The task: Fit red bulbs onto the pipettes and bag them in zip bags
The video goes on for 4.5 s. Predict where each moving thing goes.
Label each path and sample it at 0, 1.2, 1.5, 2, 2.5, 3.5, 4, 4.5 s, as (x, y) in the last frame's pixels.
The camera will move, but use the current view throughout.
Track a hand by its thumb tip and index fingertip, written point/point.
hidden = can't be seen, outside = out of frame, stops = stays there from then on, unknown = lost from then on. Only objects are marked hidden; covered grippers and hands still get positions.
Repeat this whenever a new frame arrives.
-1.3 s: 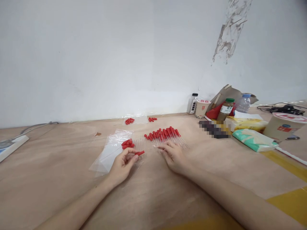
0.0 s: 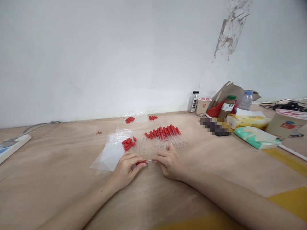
red rubber bulb: (141, 163) (152, 131) hidden hidden hidden hidden hidden hidden
clear glass pipette: (151, 161) (157, 137) hidden hidden hidden hidden hidden hidden
red rubber bulb: (134, 139) (134, 139) (134, 139) (134, 136) (134, 133) (137, 156) (138, 157) (140, 163)
clear glass pipette: hidden hidden hidden hidden (144, 143) (152, 152) (149, 157) (149, 161)
left hand: (145, 164)/(147, 162) (129, 150)/(129, 145) (129, 146)/(129, 143) (138, 136)/(132, 138) (135, 135)/(132, 137) (140, 158)/(140, 156) (140, 159)/(141, 157) (142, 164)/(144, 164)
right hand: (159, 160)/(152, 162) (157, 135)/(160, 141) (153, 137)/(157, 140) (152, 137)/(157, 139) (145, 142)/(148, 142) (160, 155)/(159, 156) (156, 158)/(155, 160) (157, 159)/(155, 162)

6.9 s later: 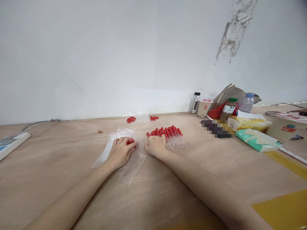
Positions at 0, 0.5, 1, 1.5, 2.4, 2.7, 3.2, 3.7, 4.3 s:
red rubber bulb: (131, 141) (134, 143) (142, 156) (144, 158) (144, 162) (143, 158) (164, 134) (159, 131) hidden
clear glass pipette: (144, 144) (149, 138) (152, 151) (153, 158) (151, 160) (151, 158) (168, 143) (162, 140) hidden
left hand: (133, 146)/(138, 143) (133, 146)/(136, 141) (145, 157)/(145, 157) (144, 159)/(148, 157) (147, 163)/(149, 162) (146, 160)/(147, 158) (132, 153)/(129, 149) (126, 155)/(121, 148) (130, 148)/(129, 148)
right hand: (147, 143)/(149, 144) (151, 140)/(153, 140) (163, 155)/(156, 153) (160, 158)/(155, 159) (156, 159)/(156, 164) (156, 158)/(157, 161) (167, 137)/(168, 142) (162, 135)/(164, 139) (145, 144)/(145, 144)

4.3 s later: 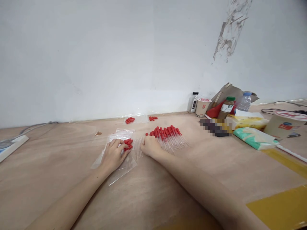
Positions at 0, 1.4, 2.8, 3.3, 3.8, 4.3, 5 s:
red rubber bulb: (128, 147) (145, 154) (146, 164) (149, 144) (145, 135) (142, 137) (142, 137)
clear glass pipette: (142, 146) (154, 153) (152, 163) (154, 151) (147, 144) (146, 144) (144, 146)
red rubber bulb: hidden hidden (130, 151) (131, 149) (132, 149) (125, 149) (136, 151)
clear glass pipette: hidden hidden hidden hidden hidden (140, 146) (151, 140)
left hand: (129, 149)/(128, 149) (141, 157)/(146, 154) (146, 165)/(149, 163) (134, 150)/(136, 146) (134, 151)/(129, 151) (130, 150)/(129, 147) (138, 152)/(139, 151)
right hand: (144, 145)/(145, 144) (162, 155)/(158, 155) (156, 161)/(154, 165) (156, 152)/(157, 156) (145, 139)/(148, 143) (142, 143)/(145, 144) (154, 143)/(152, 141)

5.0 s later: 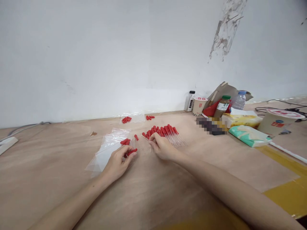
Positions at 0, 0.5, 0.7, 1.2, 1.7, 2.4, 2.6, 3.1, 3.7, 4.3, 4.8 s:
red rubber bulb: (132, 151) (139, 156) (139, 157) (142, 162) (140, 165) (141, 155) (149, 137) hidden hidden hidden hidden
clear glass pipette: (148, 140) (150, 154) (149, 157) (149, 160) (149, 162) (150, 158) (153, 144) hidden hidden hidden hidden
red rubber bulb: hidden hidden hidden hidden hidden hidden hidden (124, 143) (127, 140) (135, 147) (141, 156)
clear glass pipette: hidden hidden hidden hidden hidden hidden hidden hidden (134, 146) (156, 143) (151, 155)
left hand: (135, 152)/(135, 152) (141, 159)/(143, 156) (141, 159)/(144, 157) (144, 163)/(145, 164) (145, 165)/(145, 167) (138, 159)/(139, 153) (127, 148)/(124, 149) (124, 146)/(125, 141) (125, 144)/(128, 140) (138, 151)/(136, 151) (141, 158)/(144, 154)
right hand: (151, 143)/(148, 141) (157, 156)/(152, 156) (155, 160)/(153, 160) (156, 158)/(152, 160) (153, 161)/(153, 164) (153, 157)/(155, 159) (152, 144)/(154, 149) (143, 138)/(148, 142) (136, 147)/(137, 146) (163, 146)/(157, 143) (160, 156)/(157, 157)

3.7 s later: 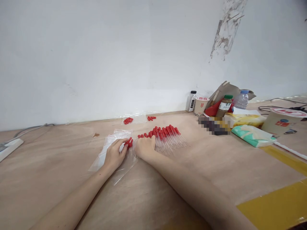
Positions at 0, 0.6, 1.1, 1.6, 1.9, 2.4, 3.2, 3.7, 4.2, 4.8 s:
red rubber bulb: (129, 141) (137, 148) (143, 157) (146, 163) (146, 164) (145, 168) (145, 134) hidden hidden hidden
clear glass pipette: (136, 147) (158, 143) (153, 156) (153, 161) (152, 162) (153, 166) (149, 142) hidden hidden hidden
clear glass pipette: hidden hidden hidden hidden hidden hidden hidden hidden (137, 148) (152, 142)
left hand: (127, 145)/(130, 140) (140, 152)/(138, 152) (143, 159)/(146, 155) (147, 164)/(149, 164) (147, 165)/(148, 165) (148, 167)/(150, 167) (128, 147)/(129, 145) (129, 147)/(131, 143) (131, 147)/(131, 146) (128, 145)/(126, 145)
right hand: (138, 147)/(139, 147) (165, 146)/(159, 144) (162, 157)/(159, 158) (160, 158)/(157, 161) (159, 160)/(157, 163) (157, 164)/(159, 170) (149, 138)/(152, 144) (145, 140)/(148, 142) (138, 143)/(141, 144) (152, 140)/(154, 140)

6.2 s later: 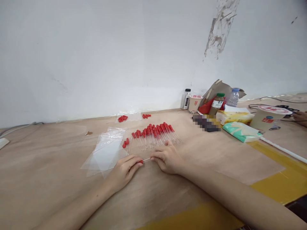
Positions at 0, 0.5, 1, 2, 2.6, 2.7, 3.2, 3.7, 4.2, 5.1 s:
red rubber bulb: hidden hidden hidden (125, 144) (124, 142) (122, 142) (130, 147) (137, 153) (141, 160) (146, 136)
clear glass pipette: hidden hidden hidden (131, 147) (131, 149) (131, 148) (148, 142) (147, 155) (147, 158) (152, 144)
left hand: (141, 164)/(145, 164) (142, 167)/(145, 168) (137, 161)/(142, 158) (126, 147)/(126, 145) (120, 145)/(123, 143) (119, 144)/(123, 142) (132, 149)/(131, 148) (139, 155)/(142, 153) (142, 162)/(144, 162) (128, 148)/(130, 142)
right hand: (153, 158)/(153, 161) (150, 161)/(153, 166) (147, 163)/(148, 167) (140, 137)/(143, 140) (131, 145)/(134, 145) (131, 144)/(134, 146) (152, 145)/(150, 145) (154, 157)/(152, 158) (154, 156)/(151, 158) (152, 144)/(155, 151)

